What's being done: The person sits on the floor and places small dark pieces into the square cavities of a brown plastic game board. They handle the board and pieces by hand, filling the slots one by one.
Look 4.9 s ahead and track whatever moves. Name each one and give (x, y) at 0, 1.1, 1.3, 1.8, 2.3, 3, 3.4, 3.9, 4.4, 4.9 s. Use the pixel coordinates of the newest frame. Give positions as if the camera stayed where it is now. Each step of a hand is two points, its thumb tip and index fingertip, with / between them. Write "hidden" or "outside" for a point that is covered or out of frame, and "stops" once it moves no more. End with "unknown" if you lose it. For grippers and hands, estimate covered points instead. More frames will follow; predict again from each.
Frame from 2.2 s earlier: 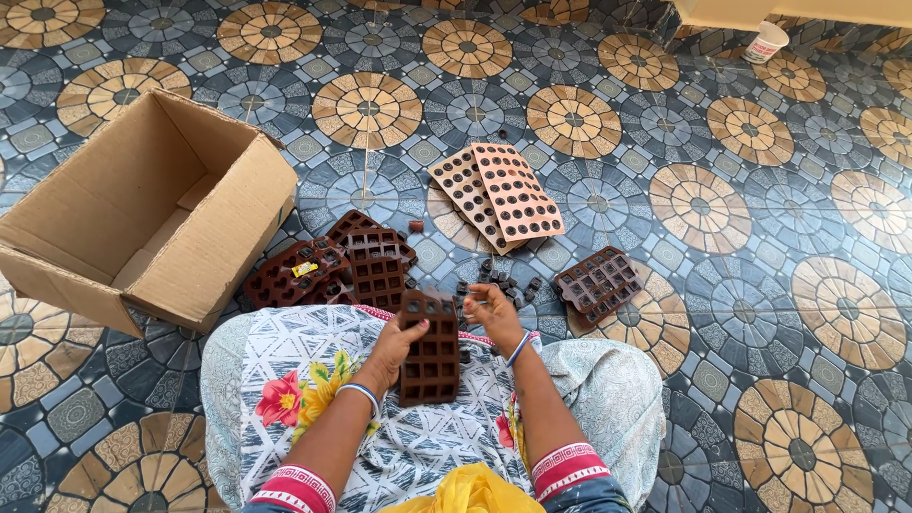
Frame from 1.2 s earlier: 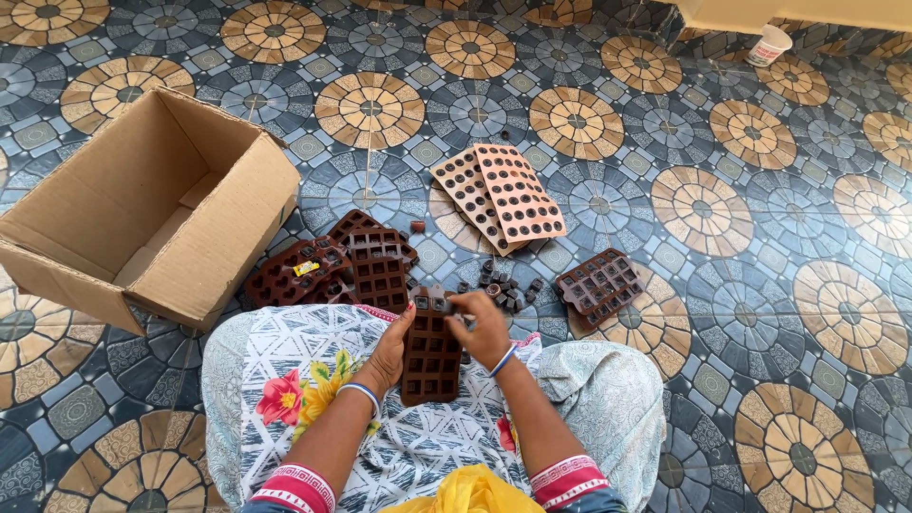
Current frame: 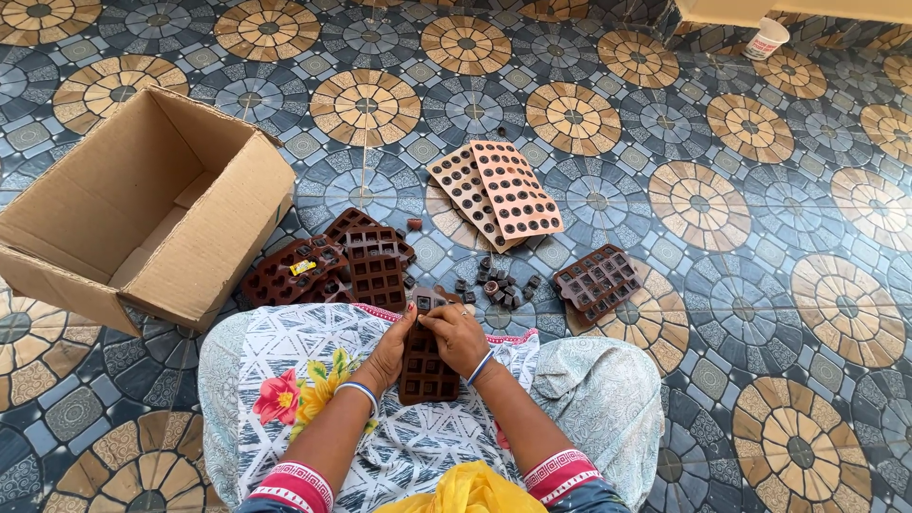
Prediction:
brown plastic board with square cavities: (430, 346) (419, 333) (424, 334) (430, 338) (428, 339) (405, 313) (404, 313) (400, 314) (413, 321) (422, 328)
small dark piece: hidden hidden (465, 311) (430, 321) hidden hidden hidden hidden hidden hidden
small dark piece: hidden hidden hidden hidden hidden hidden hidden hidden (462, 304) (438, 314)
left hand: (412, 305)/(438, 319) (408, 311)/(409, 298) (415, 312)/(418, 300) (424, 320)/(427, 305) (422, 320)/(427, 307) (384, 299)/(386, 287) (390, 299)/(390, 290) (393, 302)/(384, 289) (410, 313)/(403, 299) (423, 320)/(416, 303)
right hand: (434, 330)/(422, 318) (463, 345)/(464, 337) (469, 311)/(471, 296) (438, 331)/(433, 319) (437, 329)/(437, 321) (449, 354)/(449, 330) (455, 352)/(455, 342) (451, 344)/(451, 333) (463, 308)/(465, 298) (445, 324)/(444, 316)

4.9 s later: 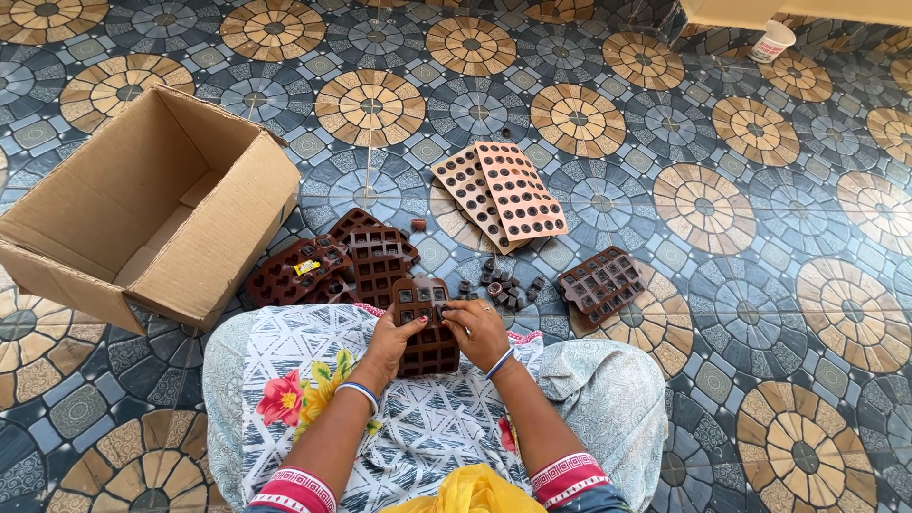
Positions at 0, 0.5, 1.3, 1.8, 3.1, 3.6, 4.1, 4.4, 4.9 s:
brown plastic board with square cavities: (425, 326) (424, 325) (396, 310) (407, 317) (407, 308) (389, 294) (394, 301) (393, 304) (425, 326)
small dark piece: hidden hidden hidden hidden hidden hidden hidden (459, 309) (424, 322)
left hand: (425, 318)/(419, 301) (424, 316)/(418, 300) (370, 289)/(380, 283) (378, 290)/(398, 286) (370, 284)/(395, 282) (378, 292)/(367, 274) (384, 301)/(377, 280) (379, 299)/(371, 280) (413, 318)/(414, 291)
right hand: (447, 323)/(447, 315) (457, 325)/(441, 312) (432, 356)/(433, 334) (471, 304)/(465, 292) (458, 310)/(445, 296) (425, 353)/(410, 336) (438, 346)/(435, 337) (456, 314)/(465, 303) (429, 335)/(431, 325)

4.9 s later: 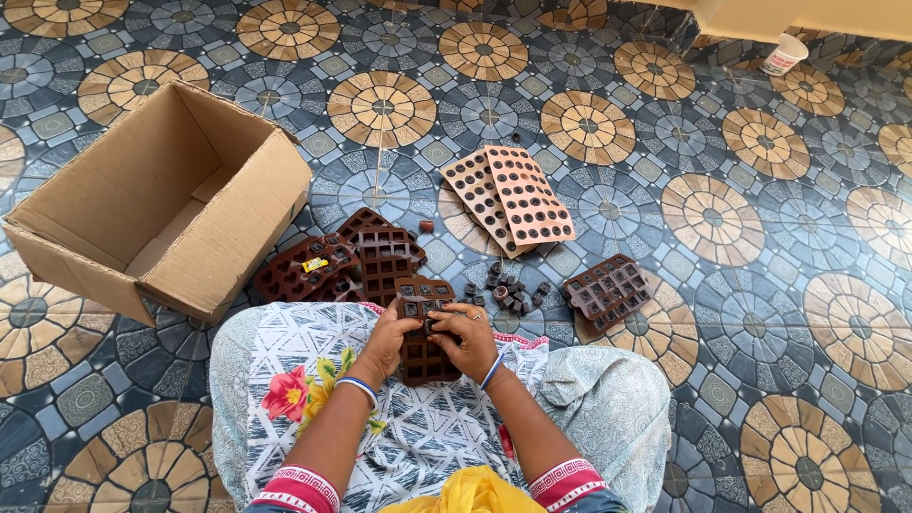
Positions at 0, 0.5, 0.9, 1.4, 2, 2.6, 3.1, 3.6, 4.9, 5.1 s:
brown plastic board with square cavities: (429, 331) (426, 329) (420, 323) (394, 302) (402, 306) (422, 320) (427, 323) (429, 324) (400, 312) (402, 314)
left hand: (417, 322)/(419, 295) (418, 320)/(418, 295) (420, 315)/(409, 293) (388, 294)/(379, 283) (398, 301)/(384, 281) (421, 313)/(411, 291) (426, 318)/(418, 292) (428, 320)/(423, 296) (393, 299)/(386, 282) (394, 297)/(389, 282)
right hand: (433, 340)/(435, 329) (436, 335)/(436, 329) (434, 336)/(433, 320) (428, 347)/(419, 336) (458, 324)/(454, 314) (452, 315)/(453, 308) (453, 316)/(452, 310) (450, 320)/(451, 314) (463, 338)/(468, 328) (463, 340)/(465, 329)

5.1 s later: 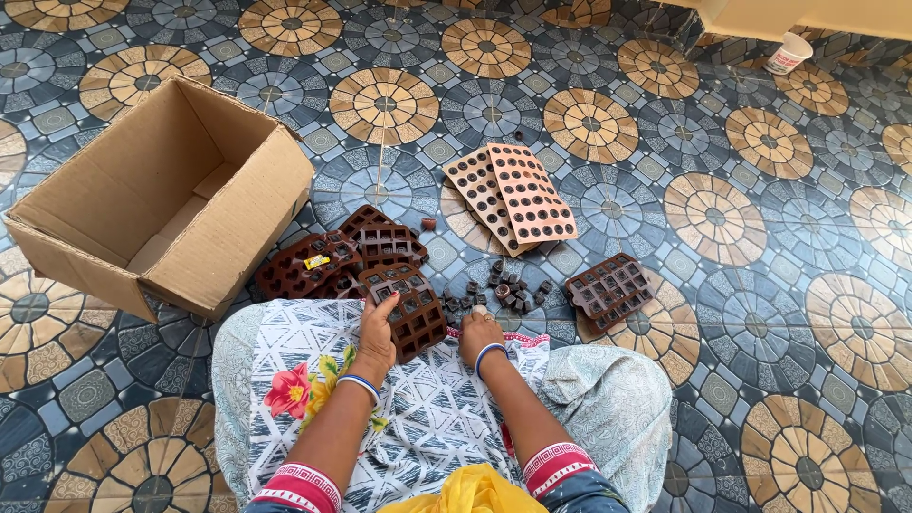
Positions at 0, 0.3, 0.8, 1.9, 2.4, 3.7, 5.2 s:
brown plastic board with square cavities: (403, 311) (405, 312) (408, 314) (418, 318) (423, 317) (408, 305) (423, 316)
small dark piece: hidden hidden (467, 337) (461, 309) (420, 331) hidden hidden
left hand: (395, 294)/(390, 279) (396, 294)/(393, 279) (396, 295)/(395, 281) (393, 289)/(405, 282) (394, 289)/(415, 288) (381, 287)/(395, 284) (397, 290)/(413, 286)
right hand: (465, 337)/(467, 325) (466, 339)/(465, 325) (467, 348)/(467, 334) (469, 309)/(469, 295) (427, 344)/(419, 316) (449, 332)/(427, 315) (439, 339)/(440, 333)

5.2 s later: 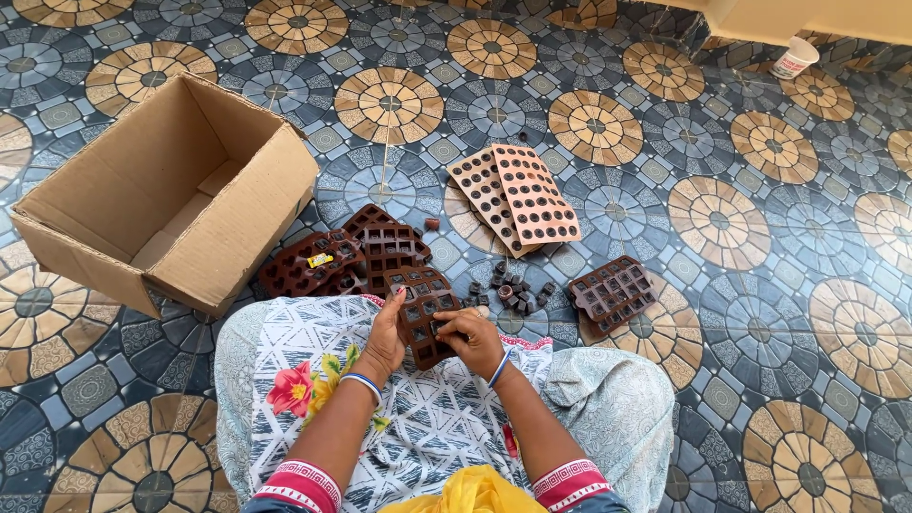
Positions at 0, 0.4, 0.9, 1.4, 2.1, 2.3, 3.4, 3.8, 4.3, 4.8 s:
small dark piece: hidden hidden hidden hidden (464, 304) (448, 313) (447, 320) (451, 318) hidden hidden
left hand: (401, 289)/(417, 286) (397, 288)/(410, 283) (384, 286)/(399, 282) (384, 287)/(396, 282) (392, 289)/(400, 282) (404, 297)/(403, 284) (417, 306)/(409, 287) (421, 309)/(413, 288) stops
right hand: (442, 339)/(443, 333) (444, 336)/(435, 327) (487, 307)/(474, 297) (490, 330)/(492, 317) (472, 305)/(472, 301) (453, 316)/(455, 313) (448, 327)/(450, 312) (454, 323)/(451, 313) (454, 319)/(461, 300) (465, 310)/(464, 297)

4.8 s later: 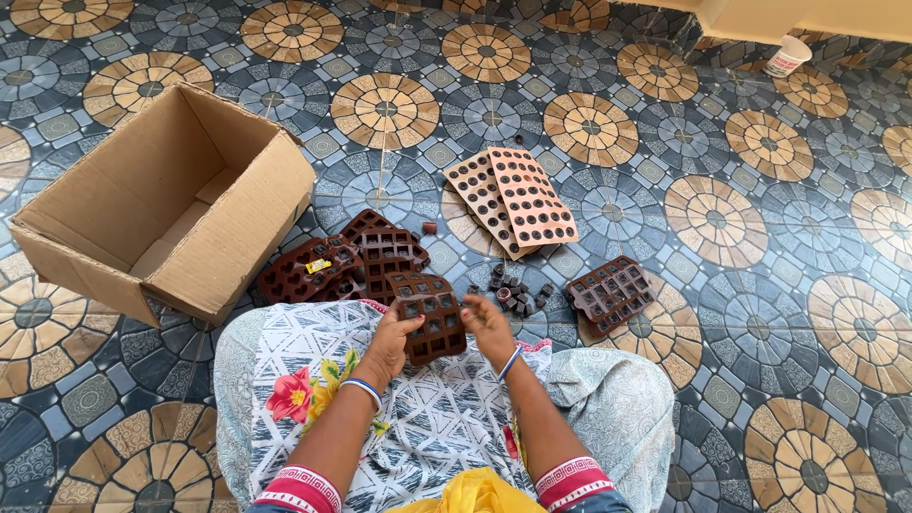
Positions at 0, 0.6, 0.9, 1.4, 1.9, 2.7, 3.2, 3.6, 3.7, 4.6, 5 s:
brown plastic board with square cavities: (429, 316) (403, 309) (411, 309) (417, 310) (419, 313) (415, 309) (406, 306) stops
small dark piece: hidden hidden hidden (477, 308) (421, 342) (420, 336) hidden hidden hidden hidden hidden
left hand: (422, 315)/(418, 292) (398, 306)/(392, 288) (402, 305)/(401, 291) (408, 306)/(408, 291) (411, 307)/(411, 292) (405, 304)/(403, 289) (396, 301)/(393, 285) (390, 299)/(386, 283) (390, 299)/(385, 284) (392, 299)/(389, 284) (396, 300)/(393, 283)
right hand: (464, 312)/(463, 300) (465, 331)/(458, 305) (474, 332)/(469, 314) (473, 318)/(474, 298) (429, 353)/(421, 333) (436, 348)/(420, 335) (450, 340)/(428, 324) (447, 340)/(439, 316) (442, 346)/(433, 323) (451, 337)/(456, 320) (466, 309)/(468, 301)

